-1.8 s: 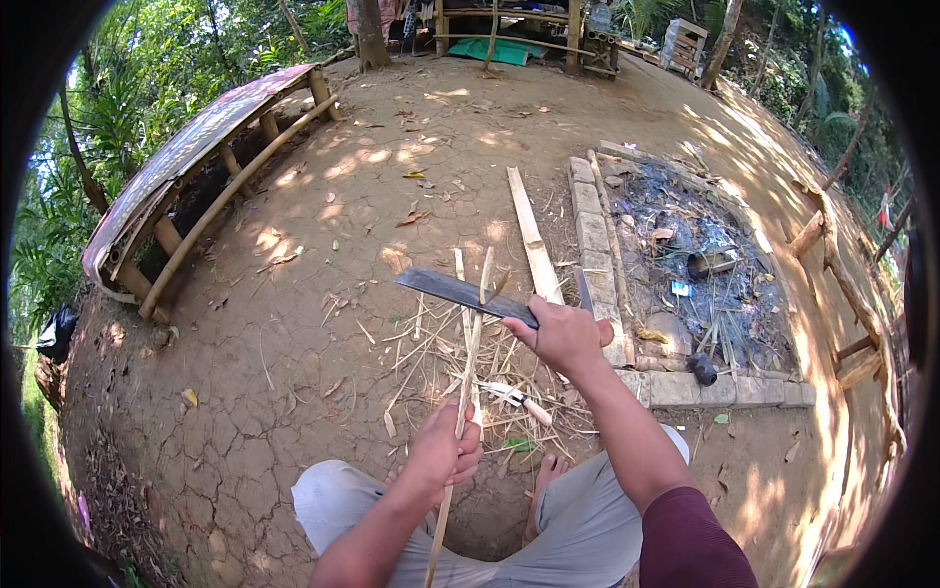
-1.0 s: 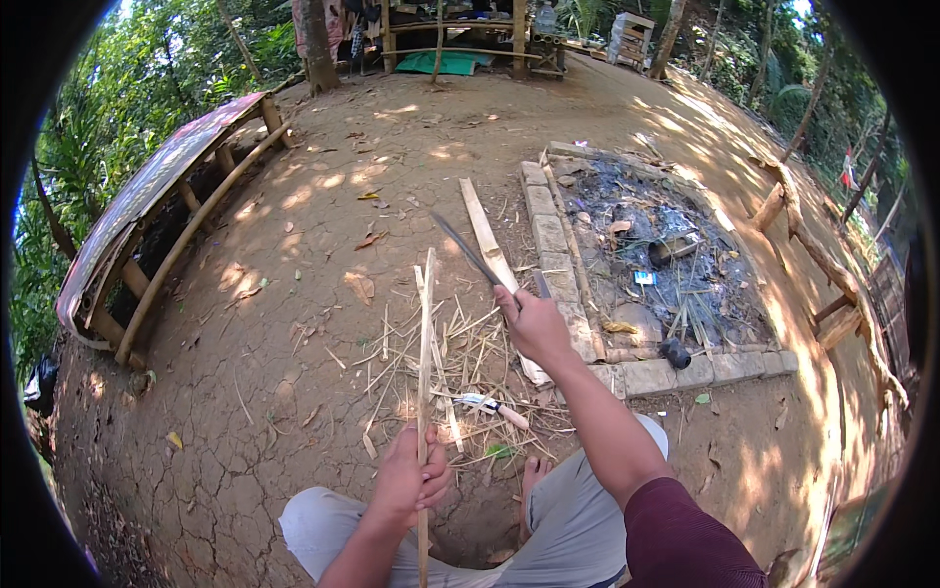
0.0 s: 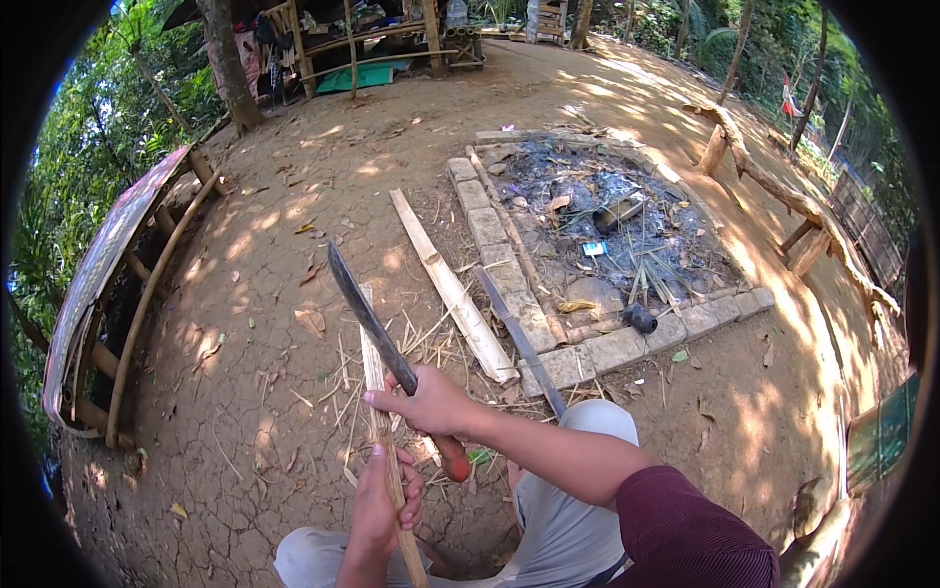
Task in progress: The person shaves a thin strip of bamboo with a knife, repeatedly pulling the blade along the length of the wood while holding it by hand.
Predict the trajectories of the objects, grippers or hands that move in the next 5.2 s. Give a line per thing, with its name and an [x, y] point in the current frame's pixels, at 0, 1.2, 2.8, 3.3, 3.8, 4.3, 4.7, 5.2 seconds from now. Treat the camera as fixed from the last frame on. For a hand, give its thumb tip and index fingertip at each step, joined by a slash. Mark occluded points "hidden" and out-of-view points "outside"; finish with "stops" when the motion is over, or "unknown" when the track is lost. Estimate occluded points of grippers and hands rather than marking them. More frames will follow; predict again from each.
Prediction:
machete with reddish wooden handle: [389, 356] [347, 452] [411, 290] [378, 435] [478, 222] [353, 419] [363, 403] [374, 396]
thin bamboo strip with one dark side: [383, 429] [328, 425] [386, 430] [374, 445] [394, 454] [367, 406] [374, 411] [380, 424]
left hand: [372, 446]/[406, 461] [329, 454]/[345, 464] [394, 461]/[399, 435] [386, 468]/[396, 469] [399, 495]/[411, 494] [370, 450]/[388, 458] [370, 414]/[393, 427] [372, 407]/[389, 428]
right hand: [368, 398]/[394, 406] [354, 469]/[379, 457] [413, 317]/[444, 342] [383, 455]/[418, 414] [472, 251]/[495, 289] [364, 431]/[409, 422] [362, 417]/[401, 420] [368, 405]/[410, 410]

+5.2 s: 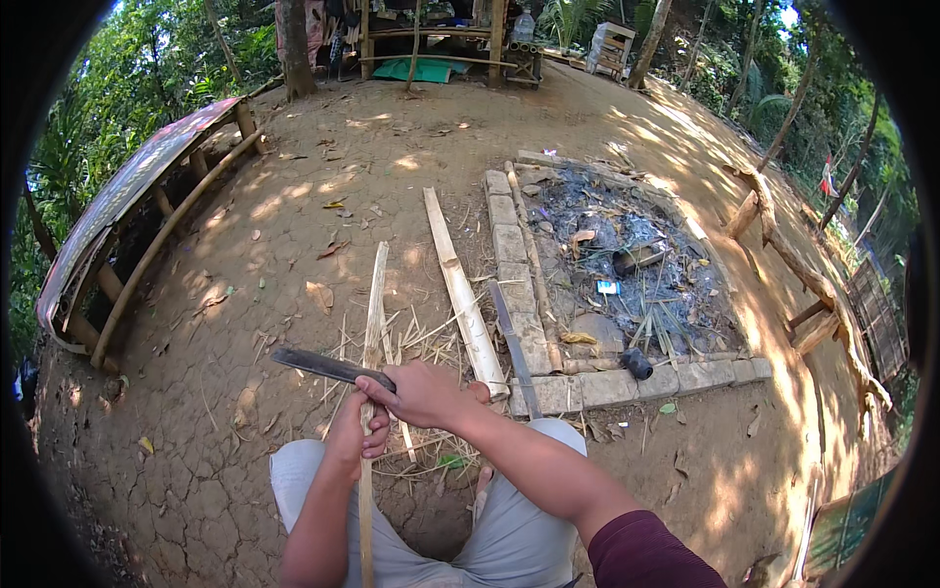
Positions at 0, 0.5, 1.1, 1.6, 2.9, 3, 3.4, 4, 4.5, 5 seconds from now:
machete with reddish wooden handle: [367, 378] [327, 408] [325, 411] [342, 364] [346, 409] [344, 408] [347, 410] [346, 395] [382, 346] [363, 357]
thin bamboo strip with one dark side: [367, 406] [331, 424] [327, 419] [335, 418] [352, 424] [353, 421] [350, 422] [346, 417] [359, 402] [359, 407]
left hand: [362, 388]/[375, 411] [323, 417]/[342, 439] [319, 414]/[338, 438] [339, 421]/[352, 439] [348, 414]/[365, 429] [352, 412]/[368, 427] [350, 416]/[364, 431] [344, 417]/[354, 425] [338, 416]/[373, 434] [344, 415]/[367, 439]
right hand: [360, 385]/[398, 399] [324, 421]/[365, 421] [321, 420]/[362, 417] [340, 388]/[385, 377] [338, 419]/[388, 412] [338, 417]/[388, 415] [340, 419]/[383, 420] [338, 413]/[362, 416] [360, 369]/[369, 383] [353, 373]/[378, 396]

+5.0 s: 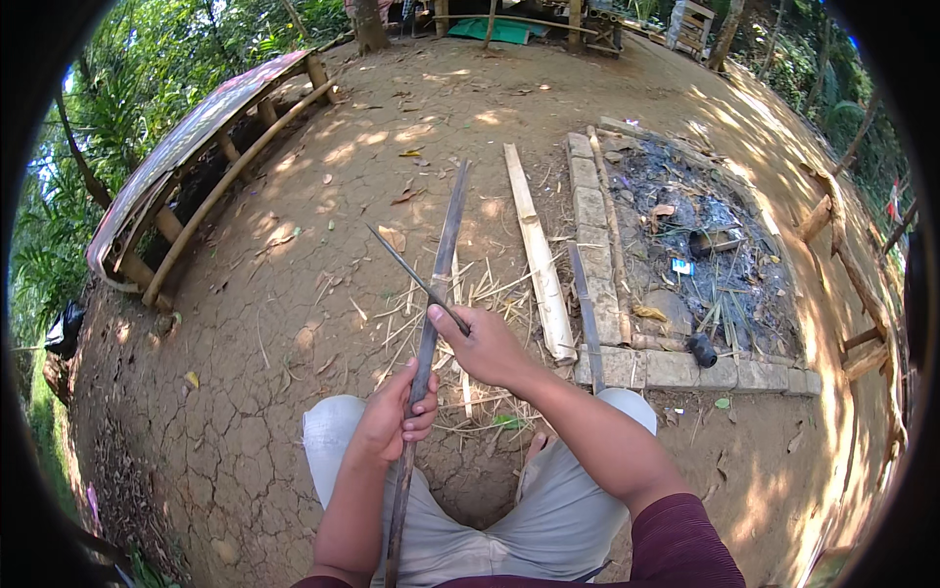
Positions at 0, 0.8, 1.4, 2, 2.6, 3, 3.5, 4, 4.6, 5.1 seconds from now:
machete with reddish wooden handle: [438, 300] [424, 309] [466, 277] [439, 288] [405, 330] [401, 352] [432, 341] [406, 351] [414, 346] [427, 343]
thin bamboo strip with one dark side: [426, 353] [412, 358] [411, 353] [243, 239] [293, 247] [285, 291] [327, 281] [381, 320] [373, 321] [396, 316]
left hand: [409, 360]/[430, 387] [405, 367]/[415, 390] [392, 362]/[414, 396] [135, 141]/[172, 162] [189, 238]/[222, 205] [142, 174]/[180, 187] [183, 184]/[220, 224] [253, 303]/[301, 316] [277, 328]/[314, 320] [284, 377]/[318, 277]
right hand: [426, 315]/[447, 344] [417, 329]/[460, 333] [463, 294]/[480, 308] [400, 335]/[434, 331] [405, 362]/[419, 354] [405, 379]/[415, 372] [419, 352]/[423, 362] [420, 383]/[418, 367] [423, 383]/[421, 367] [437, 374]/[436, 362]

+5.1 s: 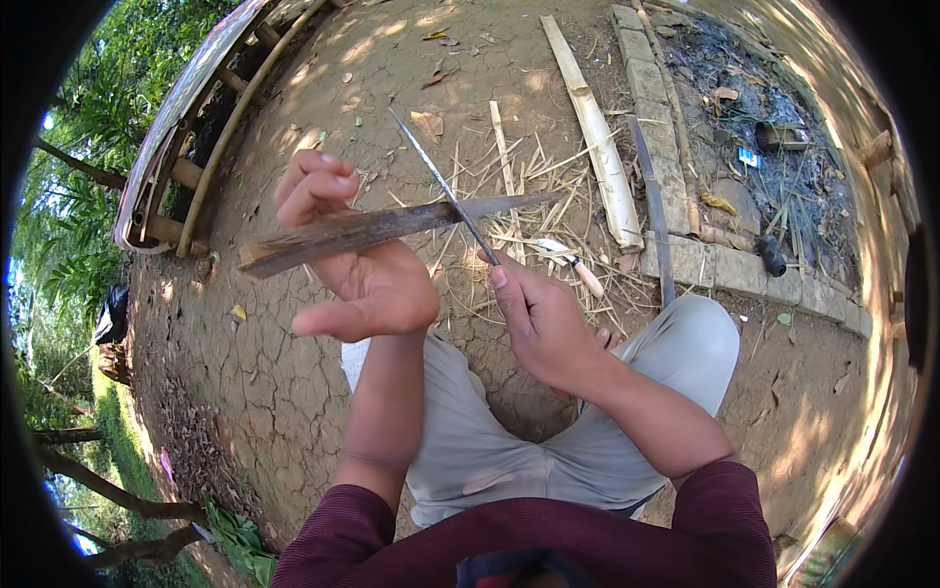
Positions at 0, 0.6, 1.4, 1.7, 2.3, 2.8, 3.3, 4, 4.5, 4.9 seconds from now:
machete with reddish wooden handle: [479, 240] [439, 306] [467, 293] [467, 298] [474, 288] [477, 275] [455, 302] [469, 272] [448, 300] [471, 273]
thin bamboo strip with one dark side: [426, 218] [376, 299] [425, 259] [409, 253] [413, 245] [419, 238] [421, 239] [408, 244] stops
left hand: [276, 335]/[311, 183] [105, 396]/[191, 340] [144, 410]/[269, 338] [142, 396]/[247, 350] [160, 395]/[278, 365] [155, 389]/[252, 357] [165, 391]/[247, 357] [174, 434]/[240, 332] [163, 430]/[227, 328] [160, 425]/[244, 342]
right hand: [492, 279]/[491, 261] [462, 347]/[462, 296] [482, 341]/[489, 293] [480, 336]/[483, 292] [487, 329]/[489, 301] [479, 327]/[479, 294] [475, 336]/[478, 302] [472, 336]/[481, 286] [467, 333]/[473, 294] [477, 320]/[482, 290]

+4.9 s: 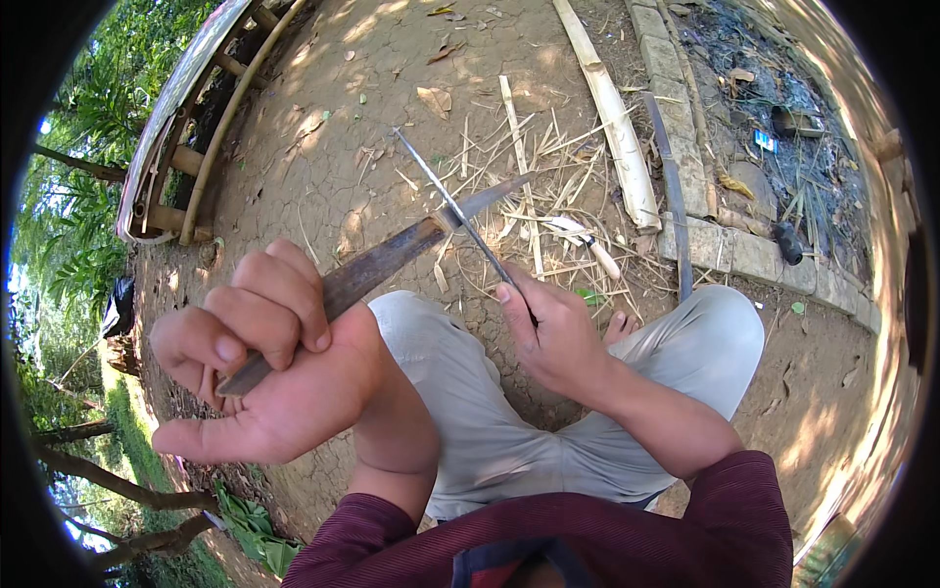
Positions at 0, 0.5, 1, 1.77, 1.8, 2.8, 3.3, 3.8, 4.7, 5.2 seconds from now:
machete with reddish wooden handle: [489, 256] [483, 270] [468, 286] [468, 297] [469, 274] [484, 261] [498, 262] [500, 259] [486, 241] [499, 240]
thin bamboo strip with one dark side: [426, 234] [434, 235] [429, 240] [435, 254] [436, 251] [421, 247] [323, 227] [334, 222] [359, 213] [400, 208]
left hand: [152, 450]/[232, 357] [148, 452]/[247, 385] [143, 439]/[257, 404] [140, 430]/[301, 465] [138, 429]/[301, 460] [132, 386]/[238, 398] unknown
right hand: [496, 308]/[501, 275] [497, 317]/[497, 284] [497, 324]/[498, 291] [499, 332]/[506, 300] [504, 324]/[509, 293] [510, 287]/[513, 271] [508, 291]/[505, 285] [516, 308]/[507, 292] [502, 287]/[488, 276] [512, 298]/[499, 285]

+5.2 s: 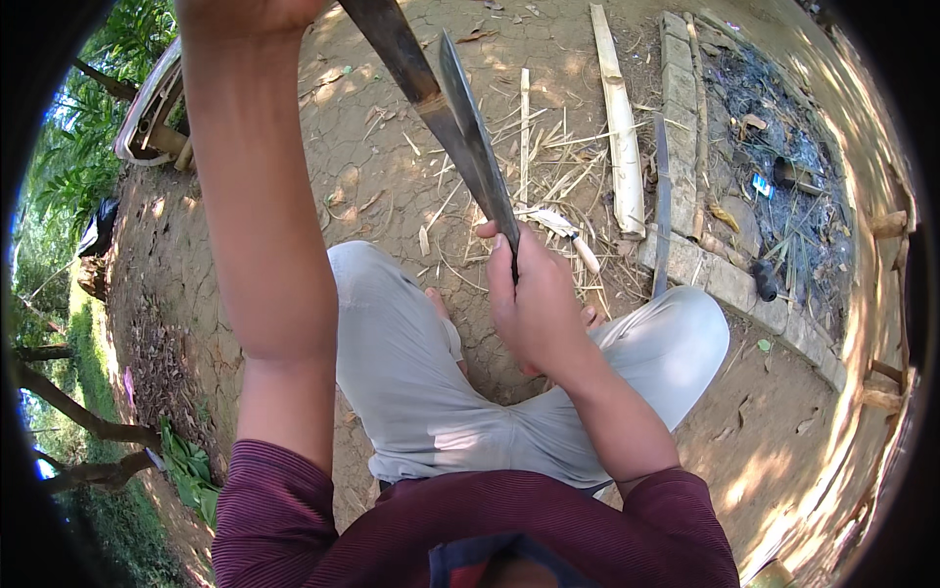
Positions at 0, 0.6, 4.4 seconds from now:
machete with reddish wooden handle: [496, 191] [486, 200] [478, 259]
right hand: [498, 245]/[487, 233] [496, 252]/[489, 243] [485, 287]/[492, 289]

